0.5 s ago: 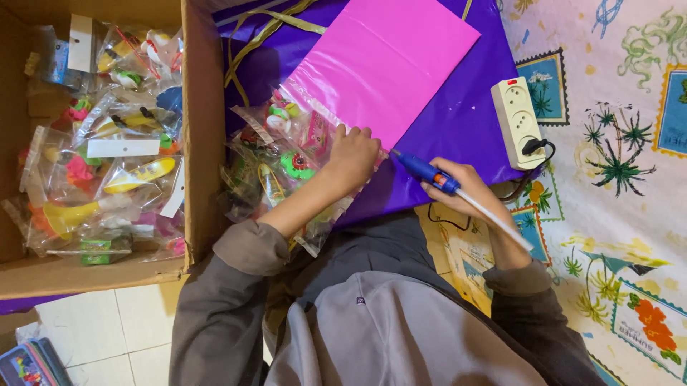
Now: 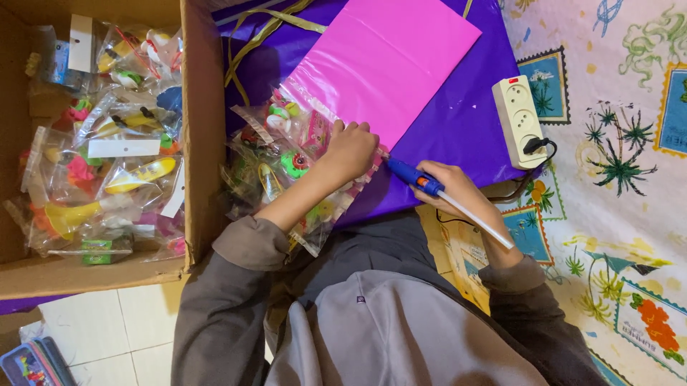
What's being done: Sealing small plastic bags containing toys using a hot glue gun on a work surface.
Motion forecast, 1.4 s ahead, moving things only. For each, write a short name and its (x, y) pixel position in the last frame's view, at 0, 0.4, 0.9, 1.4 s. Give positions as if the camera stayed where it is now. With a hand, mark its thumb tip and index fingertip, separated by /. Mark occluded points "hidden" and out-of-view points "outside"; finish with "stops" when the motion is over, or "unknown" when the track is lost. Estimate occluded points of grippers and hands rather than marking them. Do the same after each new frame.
blue hot glue gun: (413, 176) (409, 182) (441, 163) (451, 141)
left hand: (365, 155)/(371, 147) (368, 156)/(371, 149) (377, 172)/(378, 159) (378, 173)/(380, 159)
right hand: (414, 195)/(416, 182) (426, 208)/(407, 179) (449, 192)/(445, 164) (448, 167)/(466, 138)

